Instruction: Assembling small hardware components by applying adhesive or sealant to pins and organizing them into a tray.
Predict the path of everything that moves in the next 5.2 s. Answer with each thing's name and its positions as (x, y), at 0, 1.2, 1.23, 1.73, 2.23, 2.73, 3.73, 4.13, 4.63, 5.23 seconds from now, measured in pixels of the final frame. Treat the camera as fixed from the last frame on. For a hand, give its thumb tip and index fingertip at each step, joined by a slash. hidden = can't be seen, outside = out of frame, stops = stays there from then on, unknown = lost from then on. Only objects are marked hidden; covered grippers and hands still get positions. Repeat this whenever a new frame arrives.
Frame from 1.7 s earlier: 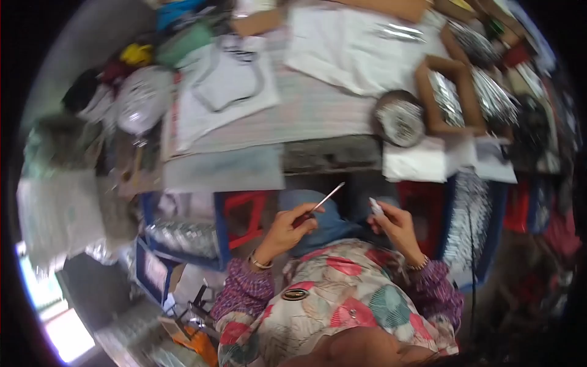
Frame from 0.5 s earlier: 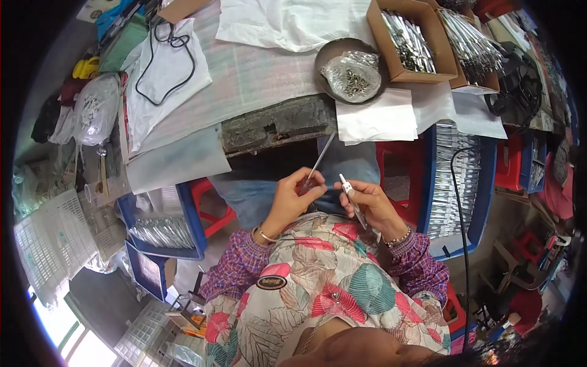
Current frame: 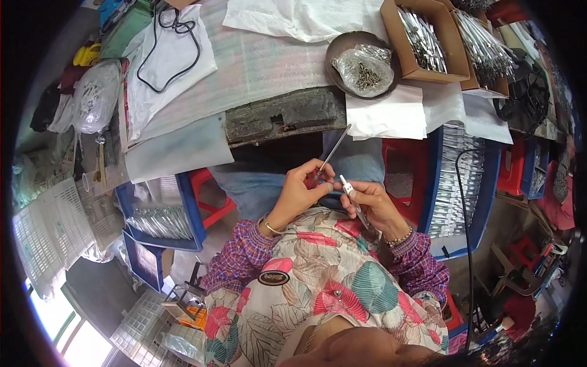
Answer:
red-handled screwdriver: (327, 161) (283, 163) (284, 165) (309, 182) (312, 193) (320, 199) (321, 204) stops
white-tipped metal hardware piece: (353, 200) (370, 194) (369, 195) (362, 194) (364, 193) stops
left hand: (331, 185)/(330, 177) (267, 168)/(281, 153) (271, 171)/(286, 155) (308, 197)/(313, 190) (306, 212)/(310, 194) (311, 217)/(314, 199) (312, 218)/(317, 205) (310, 216)/(319, 205) (309, 210)/(320, 206) (312, 210)/(320, 203)
right hand: (351, 192)/(336, 186) (365, 187)/(355, 178) (364, 188)/(355, 178) (356, 187)/(348, 177) (357, 185)/(350, 174) (358, 184)/(351, 173) (358, 185)/(355, 172) stops

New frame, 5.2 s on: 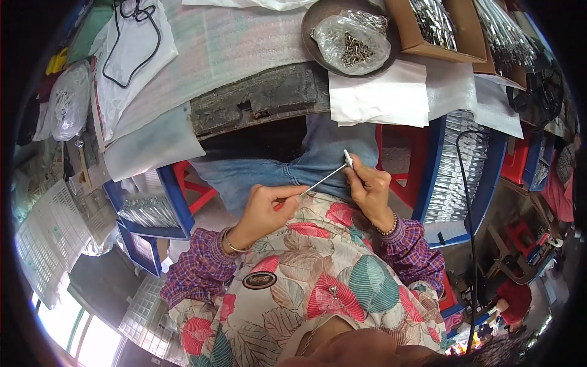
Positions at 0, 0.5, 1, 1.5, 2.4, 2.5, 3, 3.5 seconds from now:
red-handled screwdriver: (308, 190) (306, 184) (306, 189) (309, 189) (304, 186) (305, 185) (293, 167) (495, 297)
left hand: (296, 199)/(305, 190) (295, 201)/(303, 186) (297, 207)/(301, 189) (299, 205)/(303, 189) (296, 196)/(300, 188) (294, 196)/(299, 187) (287, 192)/(292, 171) outside/(462, 280)

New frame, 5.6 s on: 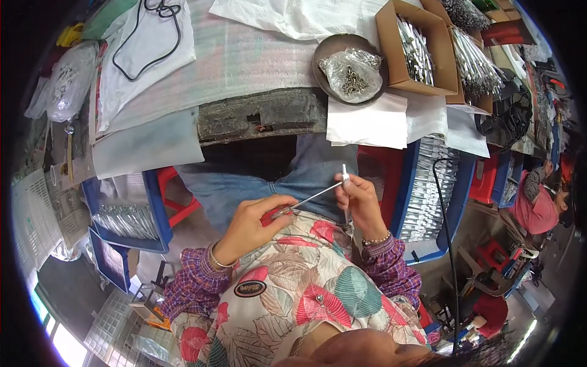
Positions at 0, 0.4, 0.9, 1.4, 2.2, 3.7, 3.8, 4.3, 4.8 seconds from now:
right hand: (345, 180)/(334, 178) (363, 178)/(355, 180) (359, 178)/(351, 180) (356, 179)/(346, 180) (341, 187)/(336, 176) (333, 191)/(335, 179) (333, 190)/(335, 178) (334, 188)/(334, 184) (332, 185)/(334, 178)

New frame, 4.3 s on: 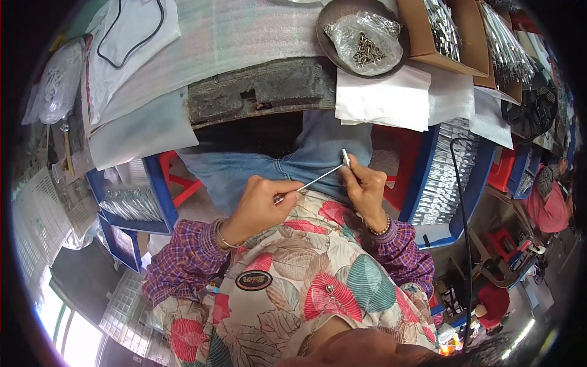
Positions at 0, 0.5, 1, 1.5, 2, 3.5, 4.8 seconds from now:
red-handled screwdriver: (305, 186) (302, 186) (298, 174) (122, 185) (111, 173) hidden hidden
white-tipped metal hardware piece: (351, 173) (348, 170) (340, 168) (324, 176) (313, 168) (309, 186) (312, 185)
small white wiping cloth: hidden hidden hidden (106, 178) (117, 168) (306, 144) (278, 136)
left hand: (295, 195)/(299, 186) (294, 197)/(298, 189) (296, 194)/(293, 180) (116, 176)/(119, 172) (119, 173)/(121, 174) (285, 157)/(286, 140) (279, 154)/(265, 144)
right hand: (345, 167)/(345, 162) (343, 164)/(345, 155) (339, 165)/(335, 143) (324, 170)/(315, 153) (315, 165)/(308, 149) (300, 177)/(291, 159) (313, 160)/(286, 173)

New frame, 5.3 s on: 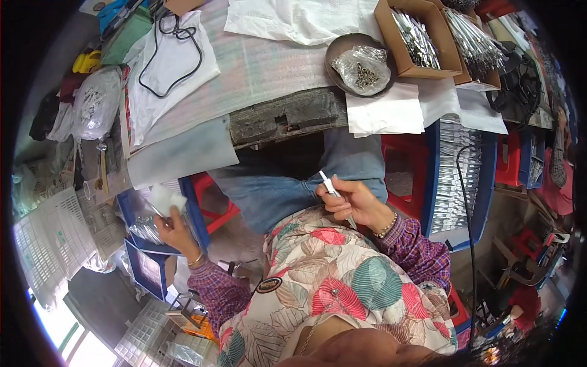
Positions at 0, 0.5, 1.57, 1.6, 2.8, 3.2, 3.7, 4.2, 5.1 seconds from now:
red-handled screwdriver: hidden hidden (136, 193) (136, 192) (149, 188) (139, 177) (126, 160) (82, 105) (87, 133)
white-tipped metal hardware piece: (338, 197) (341, 194) (453, 229) (452, 230) (441, 235) hidden hidden hidden hidden
small white wiping cloth: (167, 199) (141, 209) hidden hidden hidden hidden hidden hidden hidden
left hand: (173, 206)/(171, 211) (157, 204)/(150, 204) (145, 189)/(143, 186) (146, 187)/(143, 184) (160, 184)/(157, 182) (158, 187)/(155, 183) (137, 160)/(137, 155) (89, 113)/(87, 109) (91, 127)/(87, 123)
right hand: (333, 176)/(320, 194) (338, 177)/(323, 191) (458, 226)/(457, 223) (456, 228)/(456, 225) (453, 229)/(453, 230) (387, 210)/(376, 202) (204, 140)/(168, 152) (114, 96)/(100, 99) (111, 89)/(102, 89)

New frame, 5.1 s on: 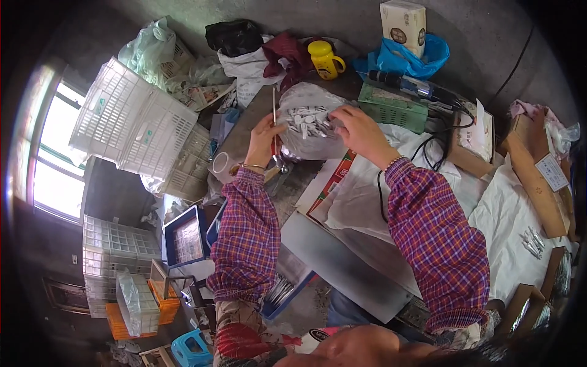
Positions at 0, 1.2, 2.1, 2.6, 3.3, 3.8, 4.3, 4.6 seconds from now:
red-handled screwdriver: (274, 124) (264, 118) (297, 156) (297, 101) (276, 144) (278, 141) (285, 145) (248, 152)
clear plastic bag of white parts: (312, 122) (316, 125) (322, 128) (318, 129) (318, 129) (325, 129) stops
left hand: (285, 126)/(281, 114) (271, 110)/(276, 112) (298, 160)/(297, 157) (301, 119)/(297, 106) (291, 151)/(288, 135) (290, 153)/(286, 134) (288, 154)/(286, 148) (264, 147)/(266, 140)
right hand: (341, 130)/(333, 117) (352, 111)/(344, 98) (363, 122)/(362, 119) (354, 125)/(357, 118) (357, 143)/(359, 134) (362, 149)/(359, 143) (371, 166)/(360, 152) (392, 227)/(386, 222)

